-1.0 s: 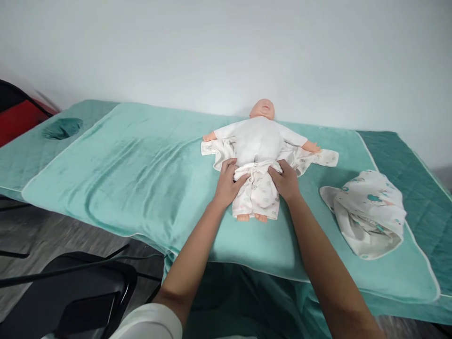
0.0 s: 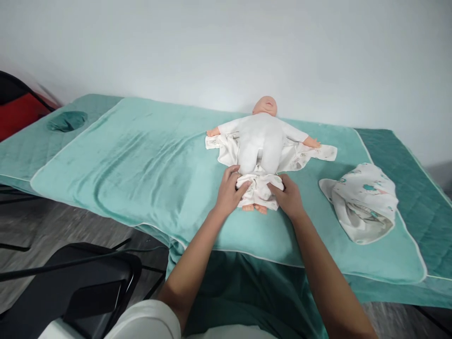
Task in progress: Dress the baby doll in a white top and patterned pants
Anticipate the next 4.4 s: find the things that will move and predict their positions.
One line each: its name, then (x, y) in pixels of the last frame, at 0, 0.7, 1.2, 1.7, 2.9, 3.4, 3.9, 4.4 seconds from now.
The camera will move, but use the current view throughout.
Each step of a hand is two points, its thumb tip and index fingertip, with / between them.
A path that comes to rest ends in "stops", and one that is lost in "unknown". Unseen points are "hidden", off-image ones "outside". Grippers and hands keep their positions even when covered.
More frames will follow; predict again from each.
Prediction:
white pants with pale brown print: (259, 190) (258, 195) (260, 218) (253, 311) (288, 292) (227, 126) (217, 182) (204, 175)
left hand: (248, 182)/(243, 183) (253, 220)/(247, 191) (245, 219)/(240, 213) (210, 325)/(221, 285) (266, 199)/(224, 194) (231, 170)/(230, 162) (217, 162)/(212, 156) (252, 151)/(252, 150)
right hand: (268, 184)/(273, 186) (260, 215)/(269, 198) (268, 224)/(277, 214) (332, 329)/(329, 268) (366, 231)/(392, 230) (272, 70)/(270, 107) (255, 163)/(252, 162) (269, 117)/(282, 112)

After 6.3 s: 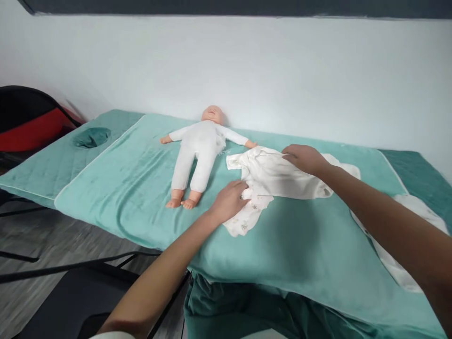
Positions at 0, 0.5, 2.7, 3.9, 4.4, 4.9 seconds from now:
white pants with pale brown print: (249, 214) (296, 255) hidden outside outside outside
white top with pale brown print: (286, 176) (317, 219) hidden outside (133, 333) (133, 333)
white top with teal-print sleeves: (410, 240) (410, 240) (410, 240) (410, 240) (410, 240) (390, 227)
left hand: (250, 198)/(249, 196) (272, 198)/(275, 184) unknown
right hand: (285, 156)/(281, 158) (344, 237)/(331, 225) (280, 222)/(273, 210) (290, 230)/(281, 223) (370, 248)/(385, 232) (405, 225)/(428, 218)

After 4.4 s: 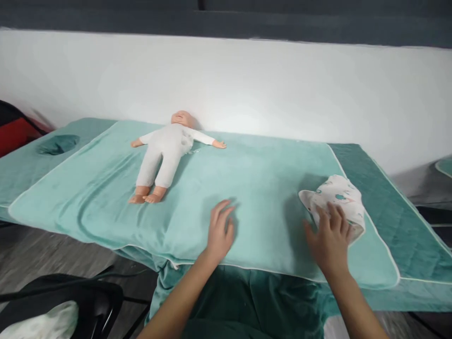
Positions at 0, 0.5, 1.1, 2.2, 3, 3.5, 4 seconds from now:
white top with teal-print sleeves: (335, 207) (327, 204) (269, 212) (268, 202) stops
white pants with teal print: (341, 195) (342, 193) (267, 183) hidden (346, 199) (334, 195) hidden
left hand: (228, 221)/(234, 210) (269, 198)/(271, 193) (264, 192)/(253, 177) (252, 187)/(247, 173) (248, 184)/(249, 185) stops
right hand: (305, 221)/(314, 206) (330, 200)/(347, 192) (276, 179)/(278, 169) unknown

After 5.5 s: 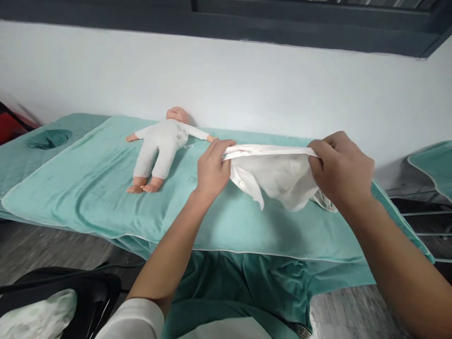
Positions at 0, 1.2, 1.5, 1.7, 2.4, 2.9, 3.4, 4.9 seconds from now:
white top with teal-print sleeves: (273, 175) (243, 191) (244, 188) (247, 183) (247, 177) stops
left hand: (224, 159)/(237, 146) (231, 177)/(231, 172) (233, 168)/(229, 158) (237, 164)/(233, 153) (238, 158)/(233, 150) (238, 158)/(231, 153) (238, 166)/(230, 159) (197, 160)/(195, 154)
right hand: (319, 155)/(308, 151) (249, 177)/(252, 170) (253, 172)/(261, 161) (259, 168)/(265, 156) (254, 161)/(264, 151) (254, 159)/(262, 153) (245, 167)/(249, 160) (225, 165)/(229, 157)

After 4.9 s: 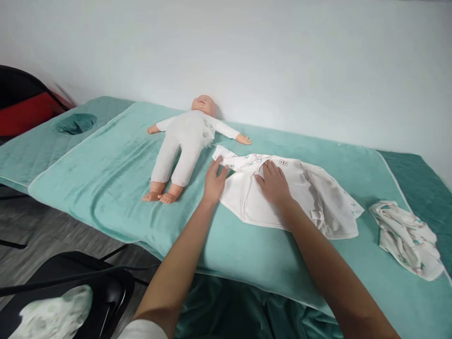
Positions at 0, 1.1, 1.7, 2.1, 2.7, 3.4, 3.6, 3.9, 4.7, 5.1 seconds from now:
left hand: (226, 167)/(223, 157) (240, 194)/(248, 188) (320, 197)/(316, 186) (326, 187)/(320, 173) (320, 185)/(319, 176) (318, 185)/(318, 177) (318, 185)/(318, 177) (318, 185)/(319, 178) (333, 200)/(330, 188) (347, 230)/(343, 219)
right hand: (258, 176)/(263, 164) (327, 197)/(316, 187) (373, 188)/(376, 192) (363, 185)/(371, 177) (355, 193)/(347, 189) (364, 185)/(365, 183) (365, 187)/(366, 181) (365, 190)/(371, 178) (338, 184)/(334, 179) (330, 190)/(327, 182)

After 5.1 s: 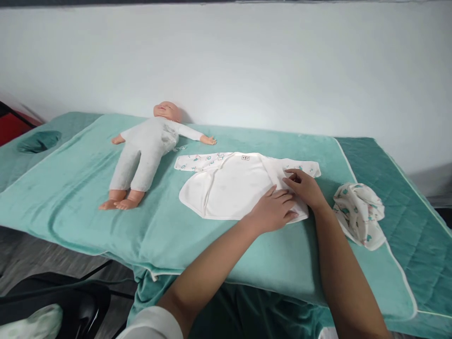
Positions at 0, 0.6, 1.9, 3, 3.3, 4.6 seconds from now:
left hand: (298, 215)/(297, 205) (298, 224)/(306, 221) (220, 169)/(226, 162) (219, 167)/(220, 158) (224, 168)/(223, 156) (117, 172)/(118, 161)
right hand: (285, 179)/(285, 172) (284, 179)/(279, 171) (269, 187)/(270, 169) (268, 186)/(270, 171) (267, 187)/(270, 171) (174, 150)/(183, 134)

